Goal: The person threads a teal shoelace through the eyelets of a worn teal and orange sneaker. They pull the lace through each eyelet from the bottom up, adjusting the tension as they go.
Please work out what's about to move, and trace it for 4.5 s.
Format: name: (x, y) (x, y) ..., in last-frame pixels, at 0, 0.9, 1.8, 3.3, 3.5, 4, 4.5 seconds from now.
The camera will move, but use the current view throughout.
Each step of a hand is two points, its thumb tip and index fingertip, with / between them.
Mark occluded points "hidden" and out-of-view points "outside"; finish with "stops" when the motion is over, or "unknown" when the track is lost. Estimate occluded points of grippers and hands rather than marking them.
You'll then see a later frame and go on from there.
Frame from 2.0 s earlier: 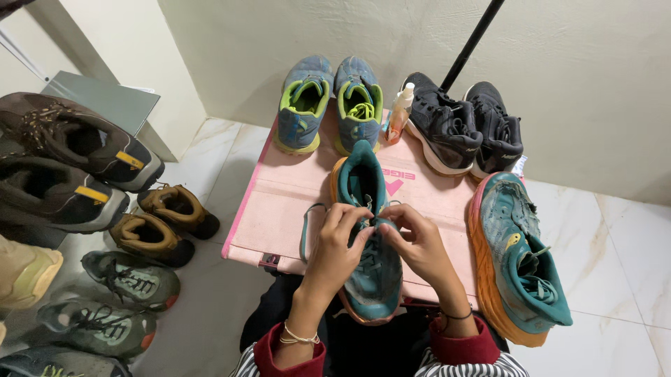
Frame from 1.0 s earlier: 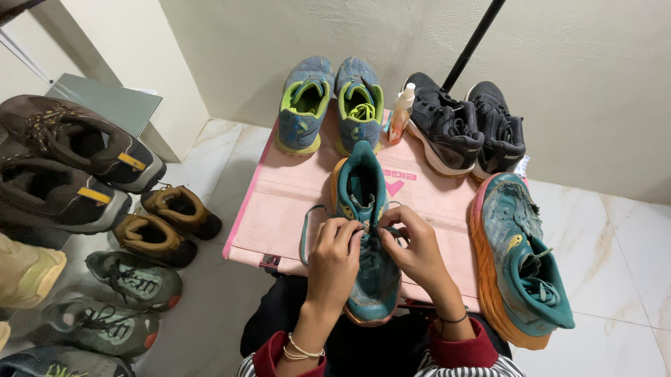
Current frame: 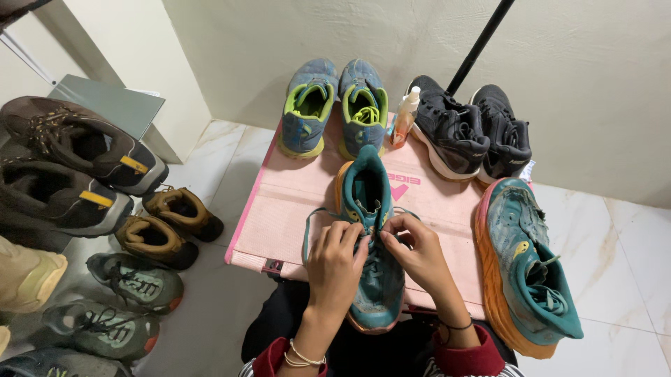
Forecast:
left hand: (367, 238)/(362, 232) (362, 237)/(359, 237) (360, 234)/(353, 235) (363, 234)/(356, 238) (374, 238)/(354, 241) (345, 224)/(351, 230) (346, 227)/(354, 234)
right hand: (383, 233)/(386, 236) (376, 235)/(378, 232) (377, 231)/(372, 224) (379, 221)/(385, 231) (381, 223)/(387, 230) (374, 220)/(381, 231) (374, 219)/(385, 230)

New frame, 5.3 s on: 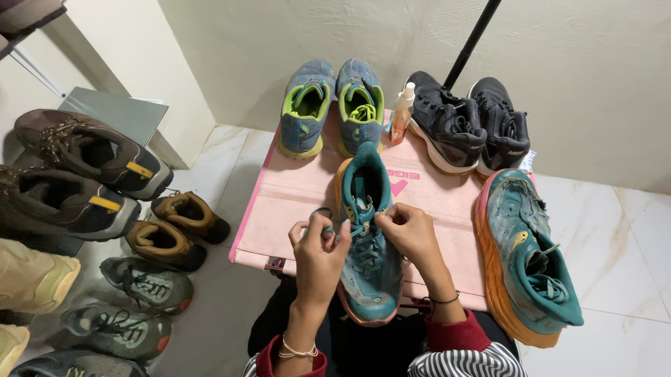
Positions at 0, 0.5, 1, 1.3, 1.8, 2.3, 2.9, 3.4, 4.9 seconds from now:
left hand: (350, 223)/(334, 236) (354, 226)/(346, 215) (341, 225)/(340, 235) (341, 225)/(331, 235) (350, 230)/(346, 234) (331, 219)/(333, 232) (355, 238)/(342, 238) (343, 234)/(343, 233) (368, 256)/(354, 208)
right hand: (376, 217)/(386, 225) (377, 216)/(385, 225) (377, 216)/(387, 225) (377, 217)/(388, 226) (377, 216)/(386, 226) (375, 216)/(384, 225) (376, 215)/(386, 225) (377, 213)/(386, 225) (370, 234)/(377, 227)

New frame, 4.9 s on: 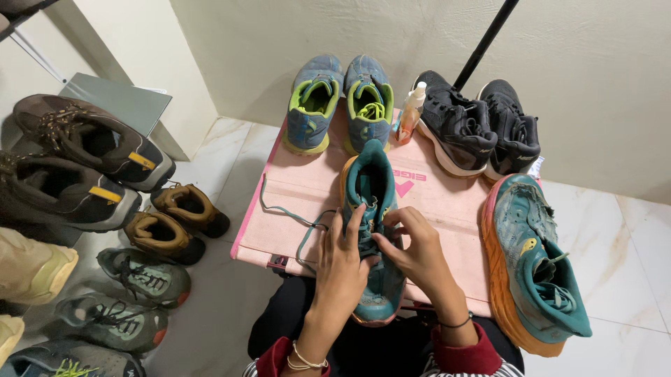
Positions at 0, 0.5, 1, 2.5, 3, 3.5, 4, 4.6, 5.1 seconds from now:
right hand: (377, 235)/(385, 228) (386, 230)/(393, 233) (391, 232)/(391, 236) (377, 232)/(392, 233) (407, 236)/(412, 250) (380, 227)/(383, 229) (404, 224)/(404, 220) (412, 227)/(415, 226) (395, 232)/(400, 233)

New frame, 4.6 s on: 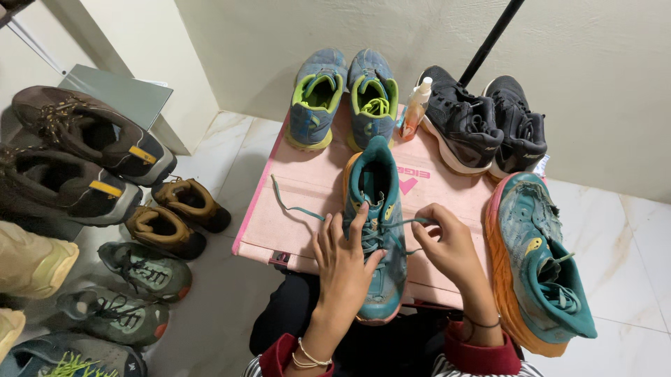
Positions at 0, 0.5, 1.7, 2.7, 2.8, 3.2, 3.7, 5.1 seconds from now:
left hand: (384, 251)/(365, 209) (384, 251)/(364, 208) (385, 252)/(364, 206) (370, 235)/(369, 229) (371, 237)/(369, 232) (363, 223)/(353, 231) (355, 212)/(351, 220) (351, 215)/(350, 219)
right hand: (415, 225)/(417, 224) (398, 230)/(402, 232) (422, 211)/(432, 221) (397, 222)/(399, 223) (393, 221)/(398, 226) (371, 232)/(375, 227) (376, 232)/(380, 231) (398, 216)/(394, 219)

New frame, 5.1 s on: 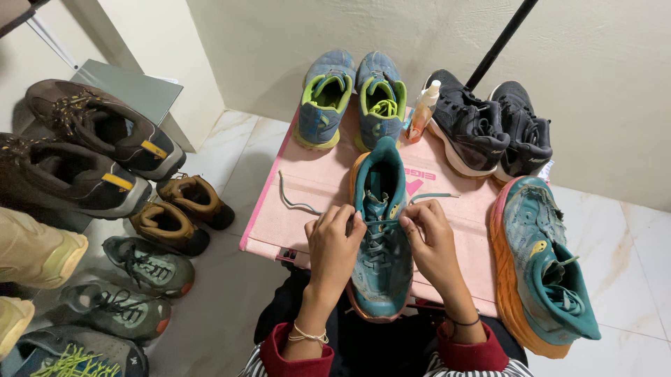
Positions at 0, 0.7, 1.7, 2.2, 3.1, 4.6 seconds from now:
right hand: (405, 216)/(401, 218) (422, 214)/(415, 219) (409, 216)/(409, 213) (384, 224)/(384, 222) (376, 230)/(373, 221) (385, 224)/(386, 227)

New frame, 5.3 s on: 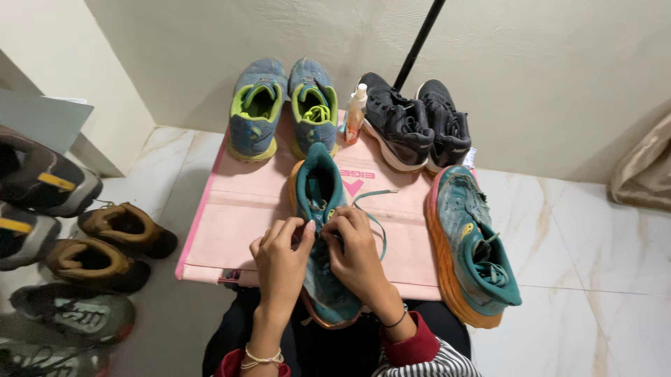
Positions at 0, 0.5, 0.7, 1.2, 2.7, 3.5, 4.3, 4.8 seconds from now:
teal shoelace: (320, 232) (325, 235) (322, 235) (326, 239) (323, 234) (327, 239) (289, 230) (318, 229)
left hand: (314, 224)/(306, 225) (312, 226)/(308, 233) (315, 224)/(308, 228) (310, 226)/(308, 229) (301, 229)/(298, 235) (331, 247)/(330, 237) (207, 221)/(205, 214) (224, 225)/(215, 217)
right hand: (325, 233)/(326, 233) (339, 230)/(340, 233) (325, 238)/(326, 230) (337, 239)/(341, 248) (344, 224)/(340, 231) (333, 246)/(348, 257) (321, 250)/(319, 233) (391, 218)/(391, 228)

